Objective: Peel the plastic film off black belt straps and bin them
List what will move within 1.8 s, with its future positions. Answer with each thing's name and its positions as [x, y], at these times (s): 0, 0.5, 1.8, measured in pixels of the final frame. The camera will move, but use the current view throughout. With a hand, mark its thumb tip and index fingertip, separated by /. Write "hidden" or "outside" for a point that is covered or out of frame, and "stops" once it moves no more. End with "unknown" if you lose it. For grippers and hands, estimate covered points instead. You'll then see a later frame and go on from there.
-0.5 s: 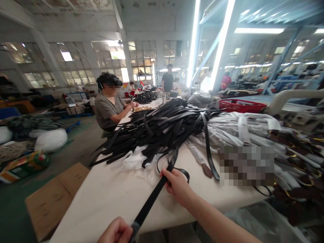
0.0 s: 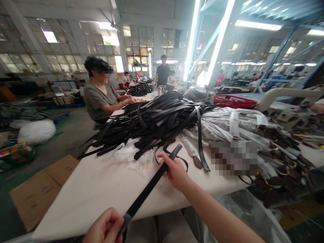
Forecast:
black belt strap: [149, 187] [149, 194] hidden
black belt strap: [181, 159] [181, 159] [185, 153]
right hand: [162, 152]/[158, 157] [152, 179]/[151, 190] [175, 173]/[174, 169]

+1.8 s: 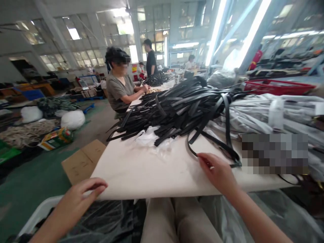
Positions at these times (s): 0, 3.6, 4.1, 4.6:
black belt strap: [213, 140] [219, 185] [221, 208] [180, 227]
right hand: [200, 159]/[198, 156] [188, 229]/[189, 227] [198, 190]/[186, 201] [187, 235]/[196, 240]

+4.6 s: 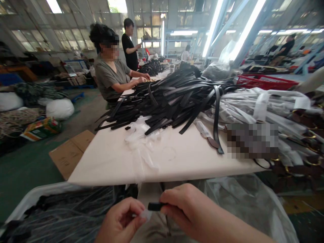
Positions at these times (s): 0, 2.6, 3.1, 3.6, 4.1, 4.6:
black belt strap: [157, 207] [139, 237] [142, 239] [159, 230] [166, 226] [163, 230]
clear plastic sleeve: [145, 216] outside [95, 239] [115, 221] [130, 210] [125, 208]
left hand: [149, 214]/[142, 220] outside [133, 223]/[129, 234] [149, 212]/[146, 223] [165, 217]/[163, 225] [152, 211]/[155, 223]
right hand: [165, 213]/[172, 217] [142, 236]/[144, 239] [151, 240]/[160, 242] [171, 234]/[183, 235] [157, 230]/[169, 234] [168, 236]/[176, 241]

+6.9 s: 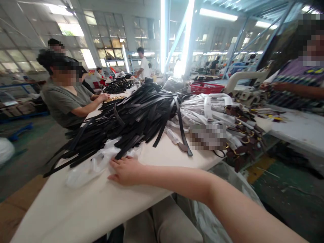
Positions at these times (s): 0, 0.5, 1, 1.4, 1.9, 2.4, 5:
black belt strap: [161, 132] [161, 132] [166, 163] [167, 164] [163, 163] [153, 189] hidden
right hand: [107, 180]/[110, 163] [157, 134]/[159, 136] [140, 187]/[150, 192] [139, 196]/[150, 199] [132, 222]/[143, 220] [128, 218]/[122, 230] [183, 163]/[181, 161]

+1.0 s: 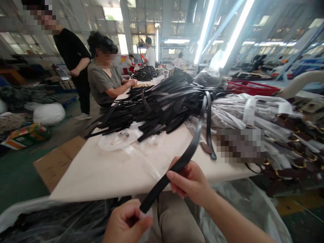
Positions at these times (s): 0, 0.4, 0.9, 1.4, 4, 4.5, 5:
black belt strap: [186, 157] [188, 158] [183, 155] [169, 176] hidden hidden hidden
clear plastic sleeve: [145, 223] [142, 221] [146, 213] [131, 241] hidden hidden hidden
left hand: [151, 216]/[142, 230] [149, 222]/[147, 228] [147, 215]/[147, 227] [133, 228]/outside [147, 190]/[154, 178] unknown
right hand: [167, 170]/[173, 178] [164, 178]/[171, 183] [155, 197]/[162, 199] [149, 192]/[140, 199] [207, 161]/[203, 159] [209, 153]/[214, 150] [206, 154]/[211, 158]

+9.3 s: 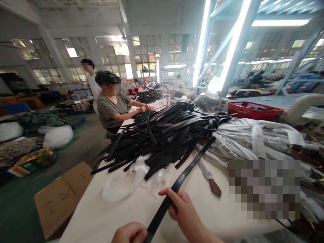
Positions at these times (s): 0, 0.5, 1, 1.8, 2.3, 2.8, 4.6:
black belt strap: [182, 178] [173, 190] [147, 199] outside hidden hidden hidden
right hand: [167, 190]/[157, 200] [154, 213]/[148, 210] [143, 197]/[139, 201] outside outside [152, 198]/[147, 193] [147, 172]/[145, 171]

